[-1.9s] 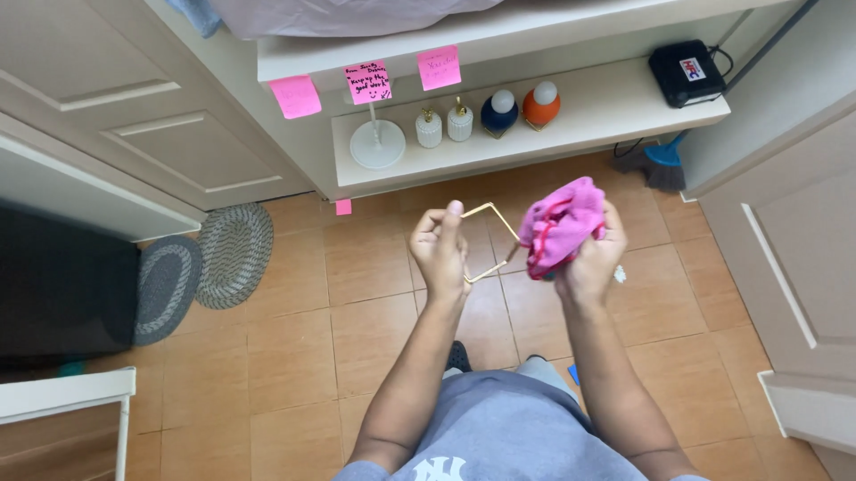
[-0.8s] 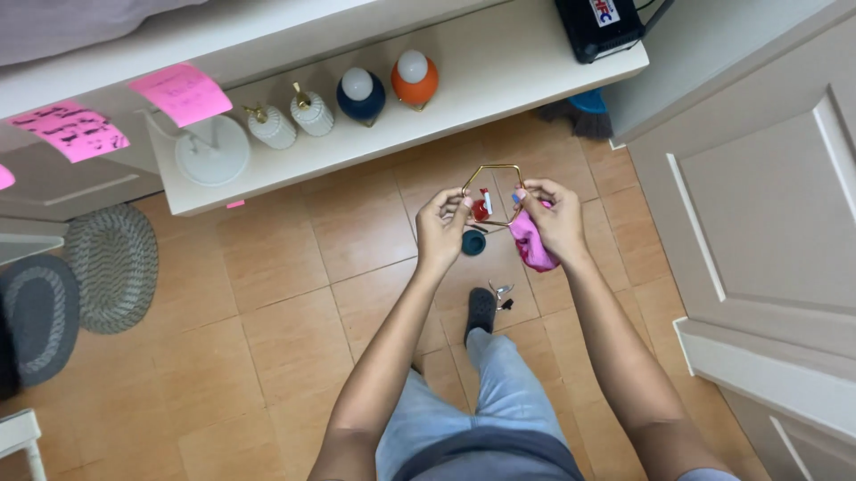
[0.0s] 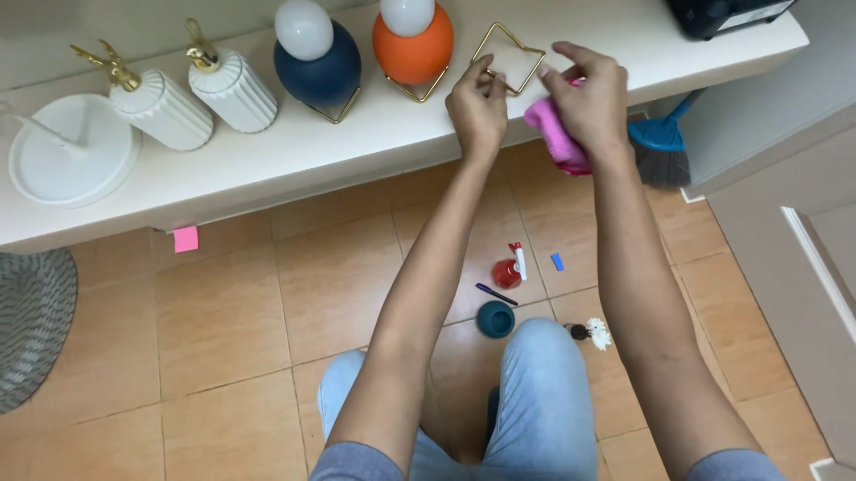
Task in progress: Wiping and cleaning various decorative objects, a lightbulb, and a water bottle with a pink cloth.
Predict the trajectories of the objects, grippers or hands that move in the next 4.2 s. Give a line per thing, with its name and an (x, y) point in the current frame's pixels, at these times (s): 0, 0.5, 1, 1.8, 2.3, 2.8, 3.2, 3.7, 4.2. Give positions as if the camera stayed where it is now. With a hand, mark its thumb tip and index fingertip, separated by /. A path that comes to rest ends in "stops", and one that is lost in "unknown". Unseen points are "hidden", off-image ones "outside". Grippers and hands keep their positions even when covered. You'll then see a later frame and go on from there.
pink striped cloth: (558, 134) (545, 121) (540, 119) (537, 122) (592, 227) (559, 278) (573, 284) (676, 254) hidden
gold wire stand: (507, 59) (505, 66) (501, 67) (495, 73) (500, 63) (505, 52) (510, 43) stops
round teal vase: (495, 319) (495, 319) (495, 319) (495, 319) (495, 319) (498, 325) (513, 317) (578, 404) hidden
left hand: (499, 75)/(489, 55) (500, 86)/(484, 68) (518, 115)/(490, 74) (516, 122)/(478, 79) (489, 259)/(487, 251) (498, 345)/(494, 344) (522, 344)/(501, 323) unknown
right hand: (547, 62)/(564, 40) (527, 71)/(540, 43) (528, 66)/(533, 49) (523, 69)/(529, 53) (635, 219)/(607, 201) (591, 269)/(578, 257) (603, 277)/(604, 259) (750, 324)/(686, 250) unknown

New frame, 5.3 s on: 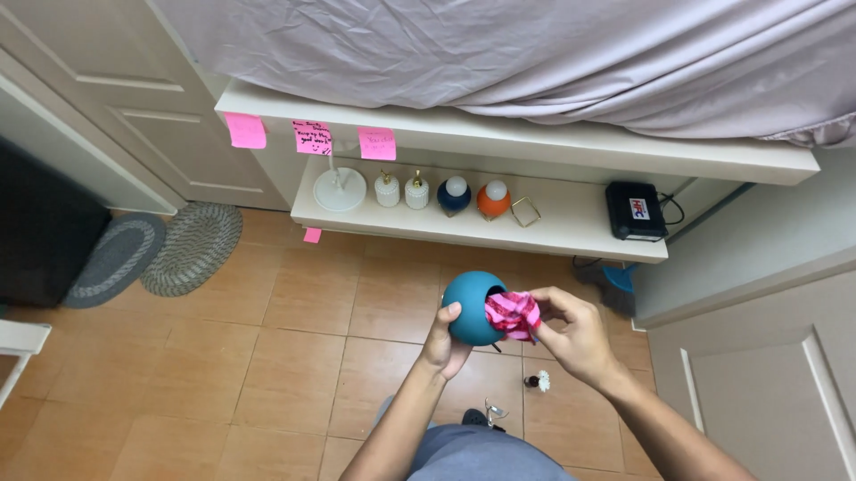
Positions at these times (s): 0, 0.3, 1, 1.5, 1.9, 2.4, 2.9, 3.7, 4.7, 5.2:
pink striped cloth: (512, 314) (471, 320) (399, 330) (402, 294) (444, 321) (495, 355) (487, 328) (428, 265) (445, 270) (510, 301)
round teal vase: (476, 307) (453, 310) (356, 298) (344, 272) (402, 304) (446, 336) (422, 332) (334, 249) (347, 259) (416, 305)
left hand: (451, 302)/(481, 282) (434, 301)/(466, 290) (368, 288)/(414, 291) (361, 275)/(410, 262) (421, 315)/(445, 280) (464, 358)/(460, 288) (419, 336)/(453, 289) (357, 257)/(399, 232) (384, 296)/(404, 228) (438, 320)/(444, 264)
right hand: (521, 327)/(519, 308) (484, 361)/(474, 315) (426, 343)/(391, 318) (406, 338)/(398, 309) (473, 350)/(470, 339) (464, 383)/(466, 359) (506, 325)/(494, 326) (401, 309)/(393, 274) (416, 310)/(412, 297) (526, 342)/(534, 323)

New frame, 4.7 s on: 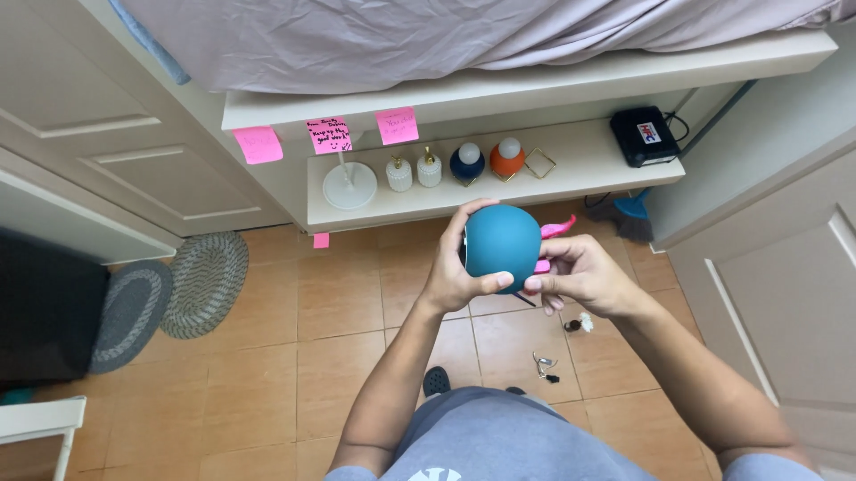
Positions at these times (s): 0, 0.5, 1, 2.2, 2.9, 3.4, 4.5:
pink striped cloth: (551, 238) (653, 252) (578, 267) (492, 258) (590, 279) (620, 283) (520, 198)
round teal vase: (503, 249) (545, 274) (579, 313) (469, 219) (540, 247) (567, 287) (485, 244)
left hand: (507, 279)/(496, 205) (558, 290)/(535, 232) (573, 325)/(570, 262) (472, 244)/(466, 191) (528, 250)/(523, 190) (576, 262)/(543, 271) (472, 226)/(464, 259)
right hand: (532, 285)/(520, 274) (683, 289)/(687, 268) (584, 293)/(568, 269) (463, 288)/(482, 279) (579, 261)/(551, 251) (598, 243)/(578, 261) (534, 168)/(530, 179)

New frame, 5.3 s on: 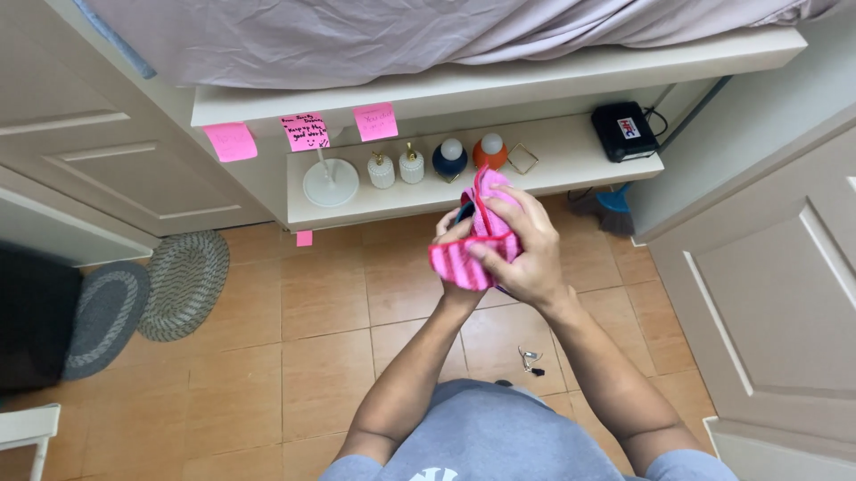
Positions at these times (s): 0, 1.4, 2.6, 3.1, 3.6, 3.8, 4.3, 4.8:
pink striped cloth: (479, 240) (527, 255) (537, 249) (606, 262) (618, 238) (609, 244) (600, 253) (580, 240)
round teal vase: (469, 216) (504, 249) (505, 262) (574, 230) (596, 221) (579, 218) (560, 201) (552, 220)
left hand: (503, 236)/(498, 220) (512, 242)/(497, 265) (523, 301)/(512, 274) (590, 262)/(573, 245) (616, 245)/(595, 226) (581, 227)/(567, 223) (553, 200)/(550, 201) (546, 239)/(543, 223)
right hand: (473, 246)/(487, 201) (545, 261)/(518, 212) (533, 254)/(527, 245) (626, 247)/(607, 242) (623, 226)/(605, 216) (621, 232)/(609, 224) (599, 227)/(590, 236) (561, 245)/(553, 206)

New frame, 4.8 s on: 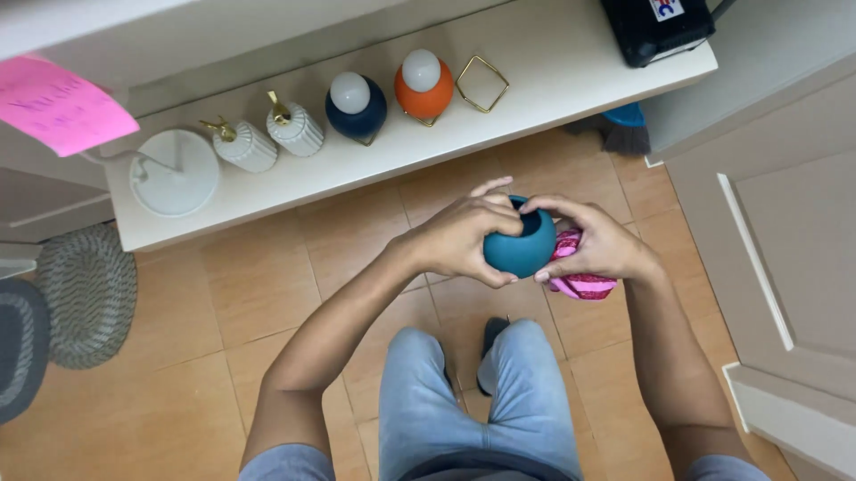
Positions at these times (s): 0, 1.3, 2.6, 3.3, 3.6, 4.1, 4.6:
pink striped cloth: (578, 270) (520, 143) (521, 151) (524, 157) (551, 190) (548, 272) (553, 305)
round teal vase: (519, 238) (493, 84) (483, 94) (484, 97) stops
left hand: (510, 280)/(502, 245) (474, 145)/(464, 128) (469, 143)/(458, 132) (471, 147)/(459, 136) (471, 154)/(467, 152) (493, 257)/(492, 256) (489, 284)/(488, 277)
right hand: (541, 280)/(523, 200) (491, 133)/(502, 82) (484, 148)/(502, 83) (492, 149)/(511, 86) (556, 166)/(568, 144) (562, 253)/(561, 252) (572, 281)/(569, 278)

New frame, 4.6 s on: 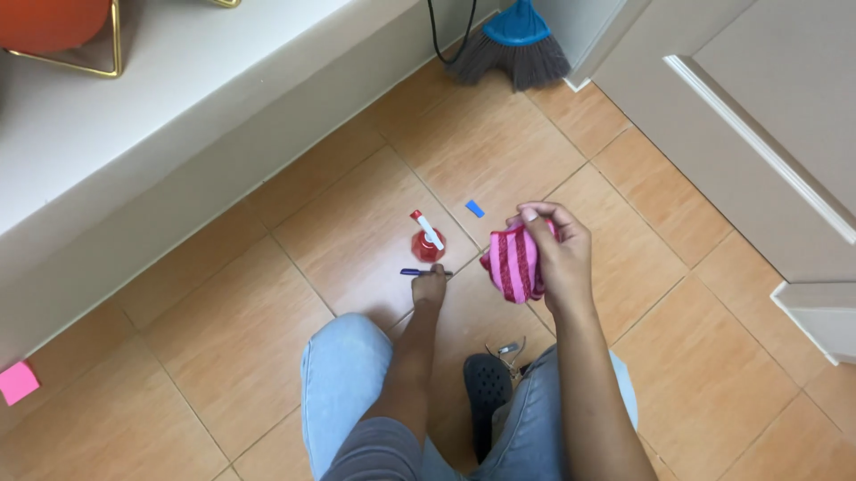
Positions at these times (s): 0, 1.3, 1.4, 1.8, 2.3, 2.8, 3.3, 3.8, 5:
pink striped cloth: (516, 262) (458, 193) (466, 195) (445, 211) (461, 209) (574, 248) (682, 297) (741, 336) outside
dark pen: (425, 273) (437, 154) (441, 149) hidden hidden hidden hidden hidden hidden
small dark bottle with white flowers: (541, 275) (541, 275) (541, 275) (541, 275) (541, 275) (538, 284) (536, 291) (535, 296) (795, 284)
left hand: (437, 274)/(433, 266) (431, 171)/(434, 174) (429, 166)/(428, 163) unknown
right hand: (530, 208)/(522, 206) (452, 189)/(436, 178) (456, 190)/(441, 176) (438, 193)/(433, 191) (467, 182)/(456, 183) (608, 227)/(568, 229) (736, 299)/(700, 268) (812, 356)/(786, 319) outside

